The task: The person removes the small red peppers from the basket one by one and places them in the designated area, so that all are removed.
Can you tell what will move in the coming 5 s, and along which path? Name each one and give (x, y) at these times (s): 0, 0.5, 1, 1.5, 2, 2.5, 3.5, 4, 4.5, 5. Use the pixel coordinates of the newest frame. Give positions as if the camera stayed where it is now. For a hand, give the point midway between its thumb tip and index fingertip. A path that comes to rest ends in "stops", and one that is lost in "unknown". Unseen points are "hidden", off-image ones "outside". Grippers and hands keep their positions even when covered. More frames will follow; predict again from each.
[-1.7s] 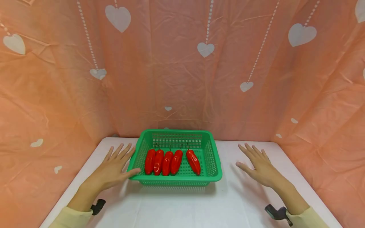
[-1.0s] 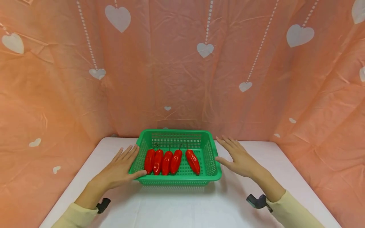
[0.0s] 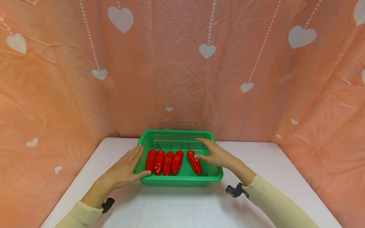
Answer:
small red pepper: (194, 163) (194, 163) (194, 163) (194, 163) (194, 163) (194, 162) (192, 159) (194, 154) (203, 151) (212, 148)
right hand: (193, 148) (188, 150) (188, 151) (187, 153) (187, 154) (188, 156) (186, 153) (188, 147) (198, 143) (209, 140)

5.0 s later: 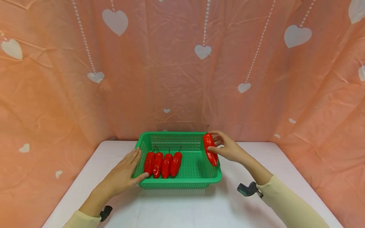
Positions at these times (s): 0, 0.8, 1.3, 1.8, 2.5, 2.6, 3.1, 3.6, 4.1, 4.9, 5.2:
small red pepper: (210, 149) (229, 151) (234, 156) (234, 162) (234, 167) (233, 167) (233, 168) (234, 167) (236, 167) (232, 170) (232, 170)
right hand: (206, 141) (226, 142) (231, 149) (232, 155) (231, 160) (231, 160) (231, 160) (232, 160) (234, 160) (230, 152) (225, 148)

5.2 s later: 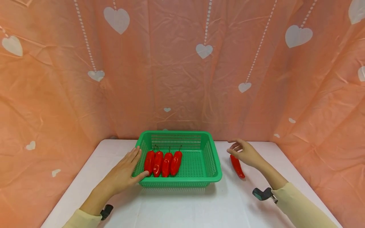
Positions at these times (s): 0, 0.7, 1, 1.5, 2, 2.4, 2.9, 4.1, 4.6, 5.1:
right hand: (225, 147) (213, 143) (206, 143) (197, 145) (190, 146) (185, 148) (181, 150) (176, 154) (175, 156) (175, 157)

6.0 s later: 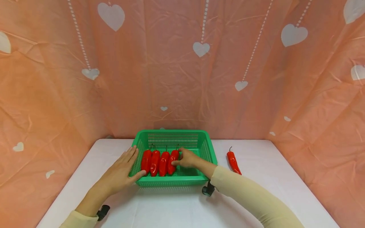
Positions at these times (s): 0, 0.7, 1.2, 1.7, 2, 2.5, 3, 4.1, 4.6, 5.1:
small red pepper: (173, 163) (172, 163) (173, 163) (173, 161) (173, 157) (175, 152) (184, 148) (209, 146) (222, 146) (233, 149)
right hand: (173, 157) (172, 159) (171, 157) (171, 153) (171, 150) (174, 145) (184, 140) (210, 138) (222, 138) (233, 143)

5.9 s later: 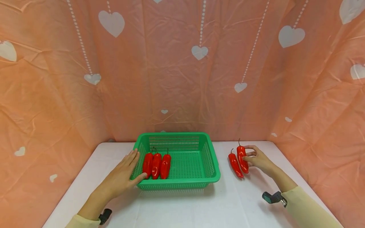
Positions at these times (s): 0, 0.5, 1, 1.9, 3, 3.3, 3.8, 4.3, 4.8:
right hand: (242, 153) (242, 157) (242, 158) (241, 160) (243, 159) (243, 154) (235, 148) (225, 144) (216, 142)

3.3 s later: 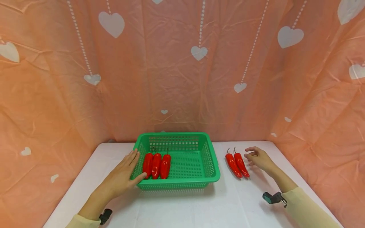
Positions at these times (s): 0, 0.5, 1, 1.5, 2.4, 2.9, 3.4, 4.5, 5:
right hand: (243, 154) (235, 148) (225, 144) (216, 142) (198, 143) (189, 145) (182, 146) (169, 151) (166, 151)

